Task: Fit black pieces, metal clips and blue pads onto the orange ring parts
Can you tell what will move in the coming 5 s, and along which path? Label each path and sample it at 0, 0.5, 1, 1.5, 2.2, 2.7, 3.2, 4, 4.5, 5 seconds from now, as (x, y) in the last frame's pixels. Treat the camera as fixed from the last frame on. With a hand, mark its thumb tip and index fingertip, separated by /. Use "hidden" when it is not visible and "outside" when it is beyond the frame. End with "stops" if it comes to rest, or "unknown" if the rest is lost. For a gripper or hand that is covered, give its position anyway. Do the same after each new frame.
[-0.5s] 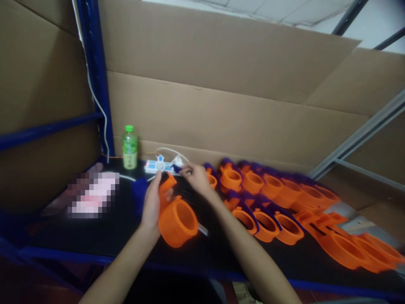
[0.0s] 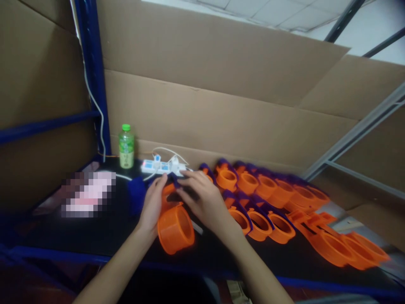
orange ring part: (175, 222) (176, 227) (175, 228) (175, 237) (181, 212) (171, 210) (168, 201) (177, 205) (182, 213) (179, 212)
small dark blue clip piece: (175, 181) (183, 185) (180, 186) (185, 194) (179, 176) (159, 173) (150, 170) (160, 177) (168, 182) (167, 182)
blue pad: hidden hidden hidden hidden hidden hidden (162, 161) (178, 182) (184, 184) (184, 187)
left hand: (168, 174)/(171, 176) (174, 176)/(177, 180) (177, 178)/(178, 180) (184, 183)/(184, 187) (176, 177)/(172, 173) (160, 171)/(163, 171) (151, 168)/(152, 170) (169, 177)/(156, 164) (176, 183)/(169, 167) (174, 181)/(167, 168)
right hand: (179, 190)/(177, 186) (187, 194)/(186, 171) (188, 197)/(180, 179) (192, 200)/(186, 188) (185, 183)/(177, 176) unknown

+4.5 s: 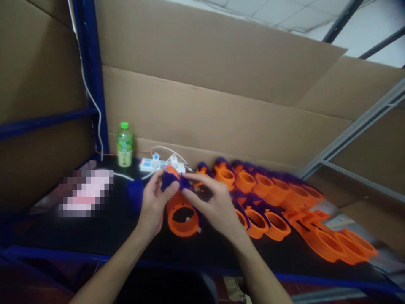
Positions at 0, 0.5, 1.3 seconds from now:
small dark blue clip piece: (168, 181) (167, 181) (169, 206)
blue pad: (184, 182) (184, 185) (196, 211)
left hand: (176, 182)/(169, 165) (174, 179)/(167, 167) (192, 223)/(180, 174)
right hand: (184, 190)/(182, 176) (185, 191)/(184, 176) (194, 196)/(194, 187)

